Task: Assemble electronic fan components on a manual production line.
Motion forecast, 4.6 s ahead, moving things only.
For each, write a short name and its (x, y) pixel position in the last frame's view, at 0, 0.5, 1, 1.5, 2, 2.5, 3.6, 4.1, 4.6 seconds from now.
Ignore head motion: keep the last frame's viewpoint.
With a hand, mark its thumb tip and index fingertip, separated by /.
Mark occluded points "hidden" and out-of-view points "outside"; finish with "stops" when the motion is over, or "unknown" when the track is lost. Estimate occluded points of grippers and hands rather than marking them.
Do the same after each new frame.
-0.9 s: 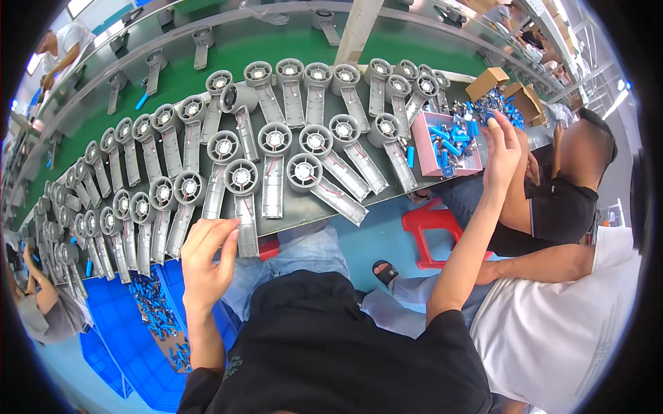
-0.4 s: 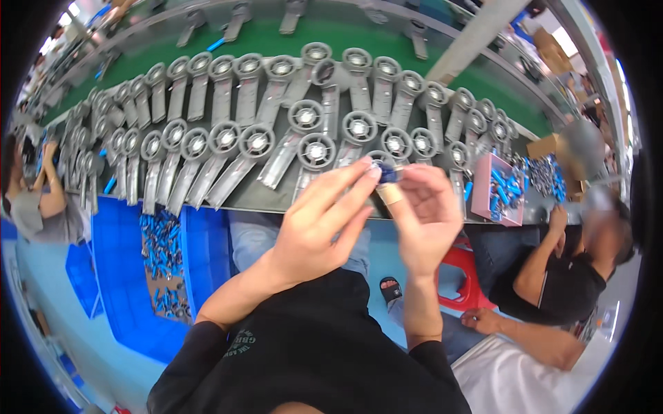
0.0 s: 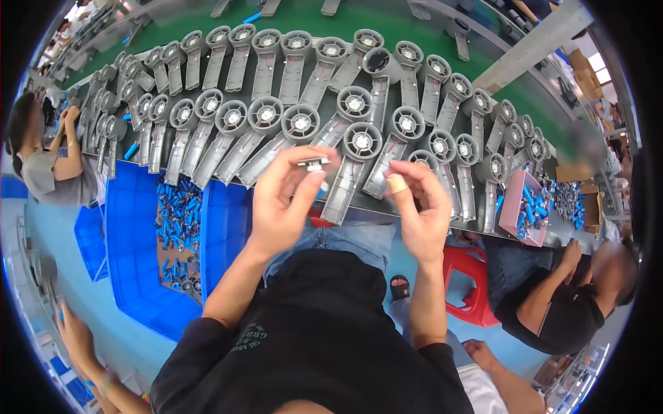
gray fan housing: (352, 168) (352, 168) (352, 168) (352, 168) (352, 168) (352, 168) (352, 168) (369, 32) outside
circuit board with blue battery: (314, 166) (284, 183) (274, 180) (324, 168) (333, 167) (344, 171) (336, 170) (332, 15) outside
left hand: (320, 179)/(323, 151) (347, 194)/(353, 183) (345, 180)/(346, 167) (341, 168)/(341, 164) (332, 177)/(334, 148) (336, 184)/(344, 159) (330, 173)/(342, 154) (323, 4)/(339, 8) outside
right hand: (390, 184)/(389, 168) (374, 186)/(375, 174) (361, 184)/(365, 171) (353, 172)/(358, 164) (352, 171)/(354, 163) (354, 170)/(356, 162) (358, 194)/(370, 195) (390, 76)/(396, 98) (333, 8)/(341, 20)

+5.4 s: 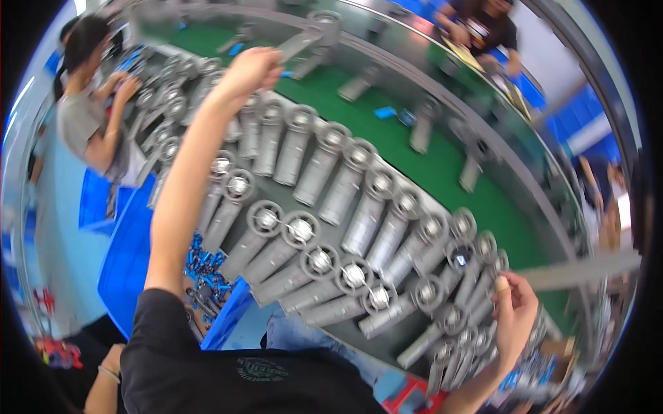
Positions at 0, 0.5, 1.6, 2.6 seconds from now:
gray fan housing: (308, 37) (375, 320) (409, 336) (409, 336)
circuit board with blue battery: hidden (508, 374) (430, 380) (380, 330)
left hand: (280, 56)/(279, 65) (332, 348)/(337, 342) (412, 386)/(432, 377) (399, 336)/(402, 332)
right hand: (502, 280)/(500, 276) (511, 382)/(509, 381) (425, 386)/(433, 379) (392, 338)/(404, 334)

